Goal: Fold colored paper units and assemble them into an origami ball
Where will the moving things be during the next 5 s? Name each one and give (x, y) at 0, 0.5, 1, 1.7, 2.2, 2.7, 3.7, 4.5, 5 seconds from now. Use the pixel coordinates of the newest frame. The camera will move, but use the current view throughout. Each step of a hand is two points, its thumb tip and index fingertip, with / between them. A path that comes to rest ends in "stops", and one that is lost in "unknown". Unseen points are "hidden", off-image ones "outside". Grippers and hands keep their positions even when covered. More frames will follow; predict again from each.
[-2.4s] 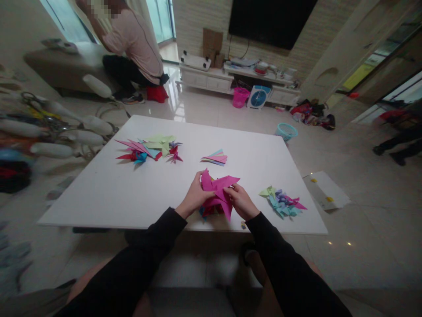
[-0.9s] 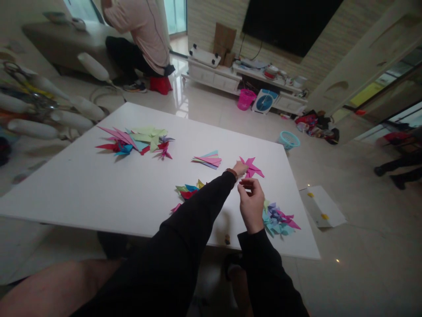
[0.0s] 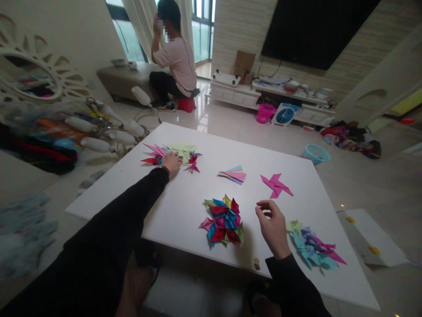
light green paper pinwheel: (183, 151) (202, 151) (237, 213) (228, 213) (230, 214) (230, 213) (233, 210) (261, 202) (292, 178)
left hand: (183, 163)/(182, 161) (196, 156)/(199, 154) (221, 209)/(225, 210) (231, 218)/(230, 210) (233, 215)/(231, 207) (233, 218)/(233, 209) (236, 219)/(232, 205) (232, 209)/(225, 195) (220, 198)/(216, 190)

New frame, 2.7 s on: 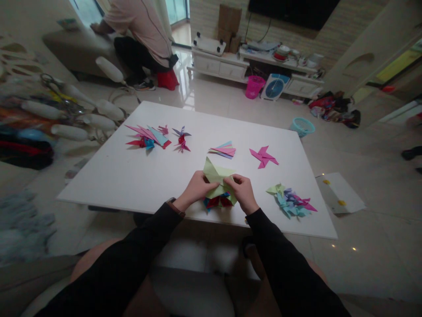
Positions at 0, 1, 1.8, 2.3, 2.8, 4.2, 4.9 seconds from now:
light green paper pinwheel: (219, 179) (221, 177) (247, 168) (276, 146) (259, 159) stops
magenta origami flower: (182, 144) (182, 144) (182, 144) (182, 144) (182, 144) hidden (229, 181)
left hand: (222, 183)/(222, 177) (225, 184)/(221, 174) (220, 176)/(214, 165) (209, 168)/(205, 162) (202, 165)/(199, 159) (175, 153)/(177, 151) (226, 189)/(227, 184)
right hand: (224, 179)/(224, 183) (225, 177)/(226, 185) (252, 167)/(250, 168) (284, 145)/(285, 145) (270, 158)/(274, 156) unknown

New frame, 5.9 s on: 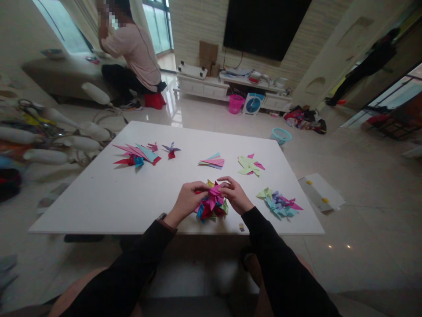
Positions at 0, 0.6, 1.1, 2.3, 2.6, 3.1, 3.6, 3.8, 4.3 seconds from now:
left hand: (208, 193)/(213, 192) (210, 190)/(210, 187) (213, 191)/(211, 188) (209, 192)/(204, 184) (209, 192)/(206, 185) (211, 195)/(210, 189) stops

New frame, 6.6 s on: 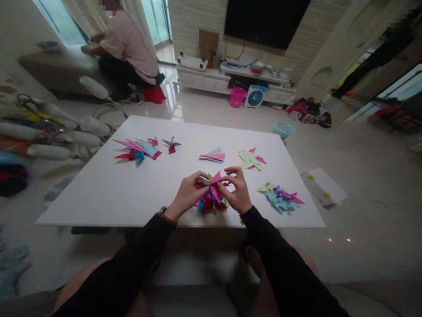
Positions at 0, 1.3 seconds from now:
magenta origami flower: (216, 186) (268, 175)
right hand: (220, 182)/(218, 183) (269, 173)/(269, 172)

